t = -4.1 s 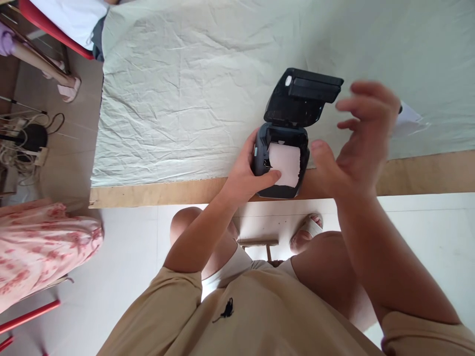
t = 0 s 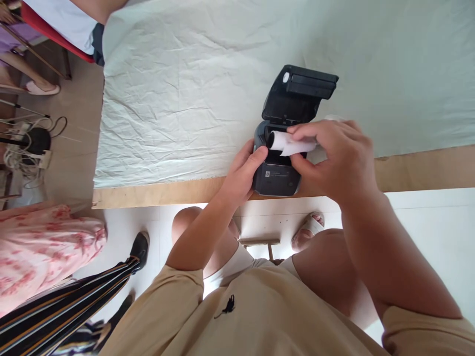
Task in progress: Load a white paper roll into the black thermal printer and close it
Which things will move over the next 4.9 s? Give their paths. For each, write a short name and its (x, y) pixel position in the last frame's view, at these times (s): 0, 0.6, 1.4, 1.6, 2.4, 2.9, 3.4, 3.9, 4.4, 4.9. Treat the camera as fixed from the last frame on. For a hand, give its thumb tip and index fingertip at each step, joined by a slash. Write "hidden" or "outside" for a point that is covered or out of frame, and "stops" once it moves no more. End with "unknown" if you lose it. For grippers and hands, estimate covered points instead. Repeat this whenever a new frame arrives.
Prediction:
thin white paper roll with wide black core: (291, 142) (281, 157) (280, 172) (281, 173) (281, 154) (289, 157) (395, 109) (385, 107) stops
left hand: (270, 137)/(272, 143) (288, 165)/(265, 128) (286, 148)/(274, 140) (280, 142)/(275, 134) (250, 125)/(272, 143) (274, 141)/(277, 150) (270, 137)/(274, 145) (268, 137)/(274, 144) (269, 137)/(274, 145) (273, 139)/(274, 146)
right hand: (298, 150)/(286, 145) (310, 146)/(300, 145) (284, 155)/(318, 170) (284, 156)/(318, 171) (315, 142)/(333, 153) (295, 163)/(286, 151) (357, 118)/(364, 107) (308, 140)/(314, 114) (311, 149)/(314, 120) (308, 149)/(311, 118)

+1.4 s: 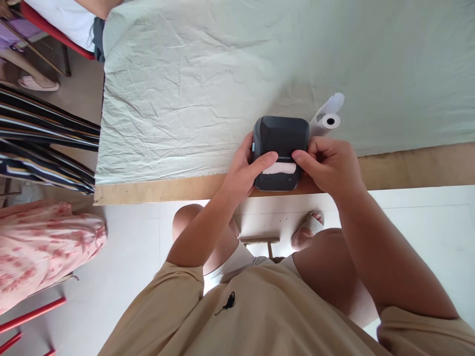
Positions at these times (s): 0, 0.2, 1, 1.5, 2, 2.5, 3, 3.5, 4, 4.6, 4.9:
white paper roll with small core: (325, 123) (325, 123) (325, 123) (325, 123) (325, 123) (324, 123) (326, 130) (323, 131) (324, 130) (296, 139) (289, 144)
thin white paper roll with wide black core: (280, 168) (281, 169) (281, 150) (289, 153) (393, 106) (383, 103) stops
left hand: (286, 144)/(274, 137) (280, 138)/(275, 131) (250, 121)/(272, 140) (274, 137)/(277, 147) (270, 134)/(274, 142) stops
right hand: (284, 152)/(317, 167) (283, 153)/(317, 168) (315, 138)/(333, 150) (295, 160)/(286, 148) (356, 116)/(364, 105) (308, 137)/(314, 112) (311, 147)/(314, 117) (308, 146)/(311, 115) (313, 143)/(312, 118) (297, 144)/(284, 141) (294, 143)/(285, 153)

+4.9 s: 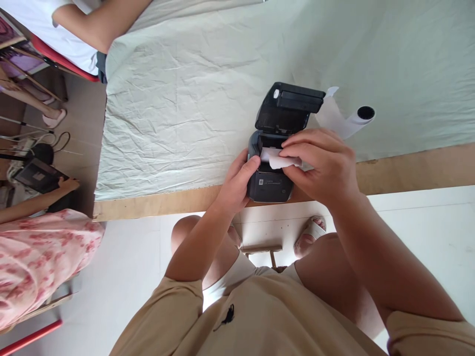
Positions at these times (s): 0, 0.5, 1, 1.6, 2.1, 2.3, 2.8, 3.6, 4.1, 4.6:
white paper roll with small core: (279, 157) (275, 165) (276, 180) (274, 181) (272, 178) (277, 161) (281, 165) (312, 138) stops
thin white paper roll with wide black core: (356, 121) (356, 121) (356, 121) (356, 121) (356, 121) (356, 121) (356, 121) (356, 121) (344, 125) (347, 123)
left hand: (260, 149)/(266, 156) (279, 178)/(260, 141) (276, 175)/(260, 141) (254, 145)/(266, 143) (246, 138)/(261, 153) (249, 138)/(266, 151) (269, 152)/(271, 159) (260, 148)/(265, 153) stops
right hand: (286, 154)/(278, 164) (302, 150)/(311, 124) (280, 165)/(279, 132) (279, 168)/(279, 131) (280, 167)/(287, 140) (308, 143)/(311, 141) (285, 168)/(275, 156) (317, 141)/(325, 121) (334, 140)/(338, 113) (332, 138)/(343, 104)

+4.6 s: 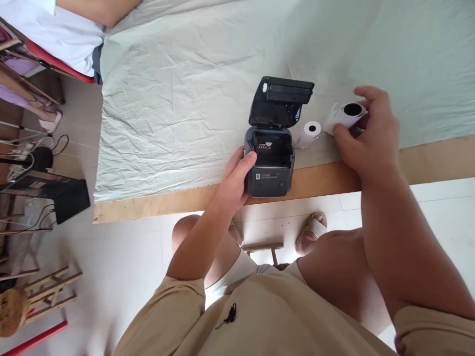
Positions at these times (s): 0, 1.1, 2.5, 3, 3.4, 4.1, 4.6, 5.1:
thin white paper roll with wide black core: (344, 118) (272, 153) (273, 178) (273, 180) (271, 177) (267, 173) (276, 161) (277, 159)
left hand: (259, 145)/(262, 152) (257, 145)/(263, 151) (272, 154)/(251, 139) (271, 154)/(252, 139) (270, 154)/(252, 139) (241, 137)/(252, 153) (244, 134)/(259, 151) (256, 140)/(264, 154)
right hand: (330, 133)/(341, 98) (284, 150)/(277, 161) unknown

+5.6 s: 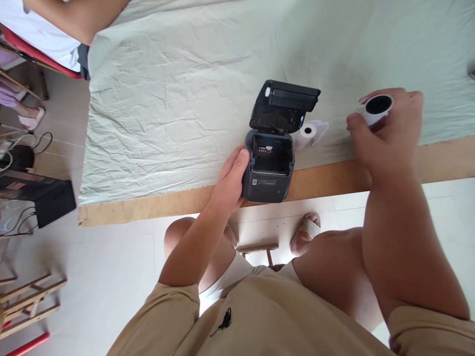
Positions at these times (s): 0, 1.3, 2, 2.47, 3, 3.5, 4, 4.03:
white paper roll with small core: (305, 134) (324, 133) (273, 153) (272, 164) (272, 179) (270, 180) (273, 175) (274, 175)
left hand: (246, 138)/(261, 150) (248, 141)/(258, 153) (261, 146)/(264, 151) (275, 177)/(256, 143) (273, 183)/(252, 143) (269, 163)/(258, 147) (275, 165)/(263, 151) (277, 170)/(264, 154)

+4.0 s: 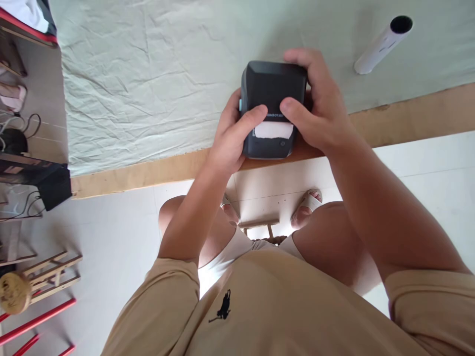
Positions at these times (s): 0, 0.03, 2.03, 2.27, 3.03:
black thermal printer: (272, 110) (273, 110) (277, 120) (277, 123) (278, 114)
white paper roll with small core: (273, 130) (274, 130) (281, 115) (282, 119) (284, 123)
left hand: (275, 103)/(262, 98) (277, 107)/(262, 101) (227, 88)/(252, 98) (237, 103)/(271, 92) (261, 94)/(272, 86)

